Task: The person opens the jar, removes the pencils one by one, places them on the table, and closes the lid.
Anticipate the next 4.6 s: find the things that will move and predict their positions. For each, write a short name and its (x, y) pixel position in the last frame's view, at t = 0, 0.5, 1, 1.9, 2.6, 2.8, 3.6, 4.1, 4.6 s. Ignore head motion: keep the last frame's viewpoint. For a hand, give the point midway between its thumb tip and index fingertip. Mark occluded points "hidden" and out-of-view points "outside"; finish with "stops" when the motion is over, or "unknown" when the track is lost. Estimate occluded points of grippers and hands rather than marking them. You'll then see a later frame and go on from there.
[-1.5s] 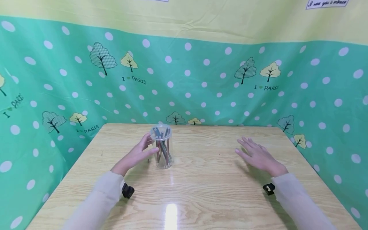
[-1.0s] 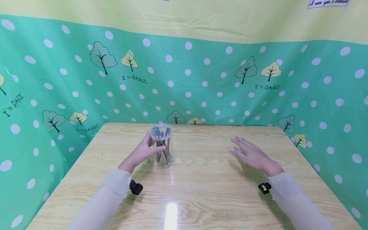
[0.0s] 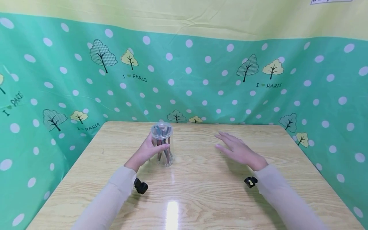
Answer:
right hand: (215, 140) (201, 138) (186, 136) (161, 132) (156, 132) (156, 132) (156, 131) (159, 131) (155, 129)

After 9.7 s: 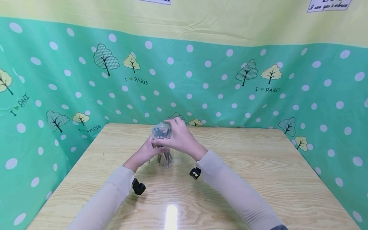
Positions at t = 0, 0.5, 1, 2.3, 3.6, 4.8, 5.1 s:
clear plastic jar lid: (162, 131) (162, 131) (161, 132) (161, 131) (163, 129) (174, 137) (177, 139)
right hand: (157, 133) (157, 132) (158, 133) (157, 132) (159, 129) (170, 136) (171, 139)

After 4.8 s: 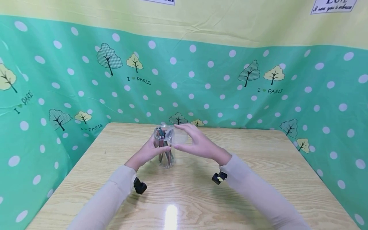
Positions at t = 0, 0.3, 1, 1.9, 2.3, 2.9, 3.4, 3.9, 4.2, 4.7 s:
clear plastic jar lid: (177, 137) (179, 139) (183, 150) (179, 167) (176, 172) (174, 178) stops
right hand: (172, 136) (174, 139) (177, 149) (174, 167) (171, 173) (168, 178) (168, 181) (168, 181) (168, 181) (170, 173)

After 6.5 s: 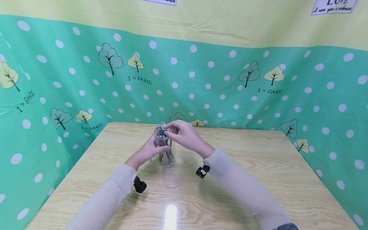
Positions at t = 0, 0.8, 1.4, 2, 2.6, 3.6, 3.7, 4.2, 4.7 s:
black pencil: hidden hidden (166, 143) (167, 136) (169, 130) (180, 115) (181, 112) (189, 109) (196, 120)
right hand: (163, 132) (162, 133) (163, 130) (168, 120) (177, 110) (191, 94) (193, 93) (202, 88) (203, 94)

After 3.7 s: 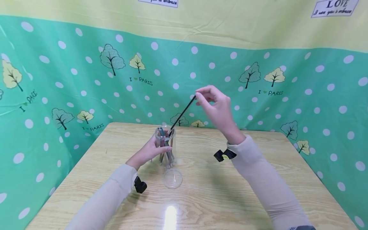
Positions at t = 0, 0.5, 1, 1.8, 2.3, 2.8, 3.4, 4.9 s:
black pencil: (183, 112) (190, 110) (197, 120) (198, 139) (198, 155) (197, 165) (197, 171) (197, 174)
right hand: (195, 93) (204, 89) (204, 95) (199, 114) (196, 130) (195, 141) (195, 150) (194, 154)

